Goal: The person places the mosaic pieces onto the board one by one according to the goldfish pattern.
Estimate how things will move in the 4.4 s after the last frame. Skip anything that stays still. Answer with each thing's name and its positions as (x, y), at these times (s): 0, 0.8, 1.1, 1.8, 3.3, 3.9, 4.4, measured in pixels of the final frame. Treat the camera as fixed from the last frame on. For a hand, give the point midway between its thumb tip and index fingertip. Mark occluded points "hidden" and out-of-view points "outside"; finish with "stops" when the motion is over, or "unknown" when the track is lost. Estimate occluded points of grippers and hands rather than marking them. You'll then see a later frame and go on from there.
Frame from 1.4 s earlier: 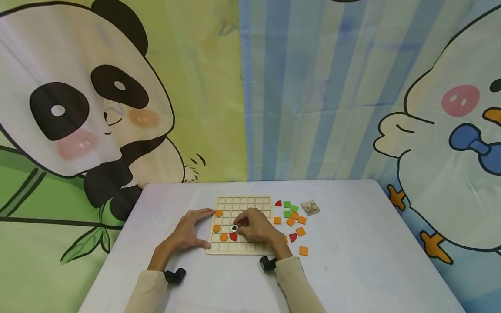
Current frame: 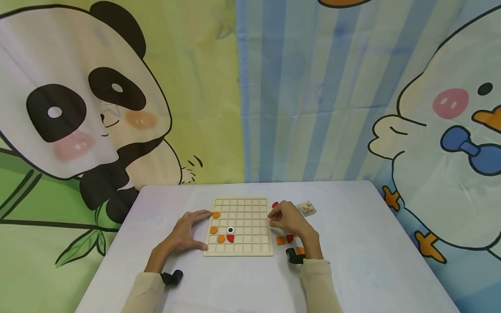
orange square tile: hidden hidden hidden hidden (290, 226) (269, 224) (255, 223)
right hand: (268, 223) (282, 229) (285, 232) (289, 236) (289, 230) (267, 227) (253, 225)

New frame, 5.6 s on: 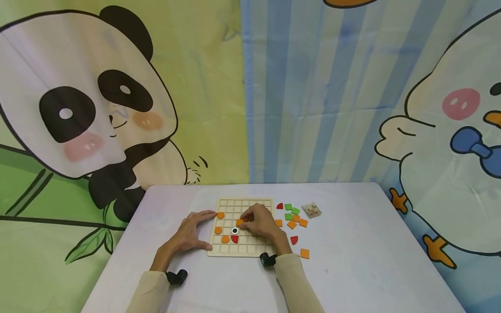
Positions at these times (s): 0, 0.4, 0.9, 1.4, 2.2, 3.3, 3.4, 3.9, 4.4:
right hand: (238, 224) (237, 223) (237, 223) (235, 223) (239, 220) (279, 206) (279, 206) (278, 208) (275, 208)

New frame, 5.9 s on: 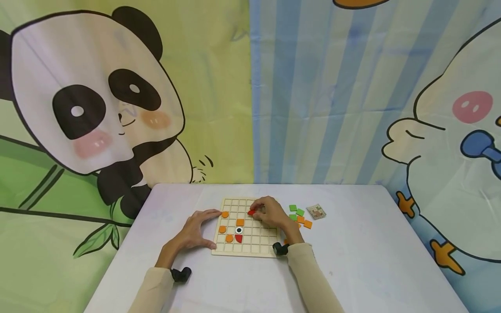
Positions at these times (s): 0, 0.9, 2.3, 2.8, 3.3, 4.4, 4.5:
red quarter-circle tile: (251, 212) (241, 215) stops
orange square tile: (308, 224) (308, 224) (308, 224) (308, 224) (308, 225) (291, 226) (288, 225)
right hand: (249, 214) (239, 215) (267, 210) (297, 218) (307, 229) (290, 229) (288, 229)

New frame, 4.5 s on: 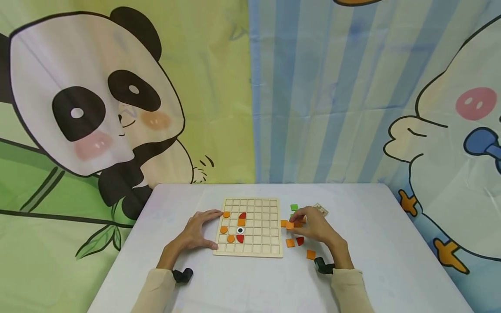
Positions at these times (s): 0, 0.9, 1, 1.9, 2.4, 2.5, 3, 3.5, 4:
orange square tile: (290, 225) (254, 235) (253, 235) (250, 239) stops
right hand: (289, 229) (253, 238) (251, 239) (249, 240) (247, 241) (249, 240) (286, 240) (312, 258) (310, 258)

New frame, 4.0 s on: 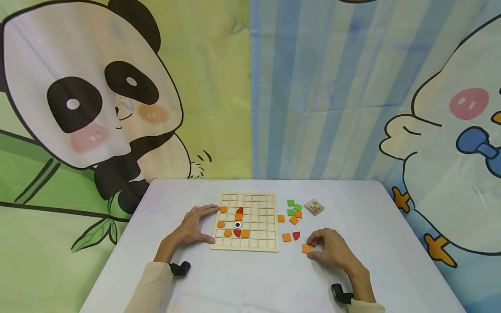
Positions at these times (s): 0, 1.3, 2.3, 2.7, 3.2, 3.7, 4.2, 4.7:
orange square tile: (306, 249) (259, 222) (248, 225) stops
orange square tile: (281, 218) (281, 218) (281, 218) (281, 218) (281, 218) (281, 218) (281, 216) (269, 215)
right hand: (306, 253) (257, 225) (247, 226) (246, 226) (266, 217) (282, 219) (282, 219) (269, 217)

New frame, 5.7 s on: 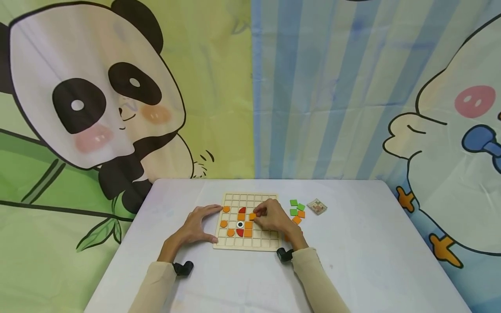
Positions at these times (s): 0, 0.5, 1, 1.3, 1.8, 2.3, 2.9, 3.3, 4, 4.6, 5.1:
orange square tile: (289, 237) (289, 237) (289, 237) (289, 237) (289, 237) (289, 237) (288, 235) (286, 233) (271, 232) (262, 232) (259, 233)
right hand: (252, 217) (250, 217) (248, 218) (251, 216) (276, 219) (288, 238) (288, 238) (286, 235) (270, 235) (261, 235) (258, 236)

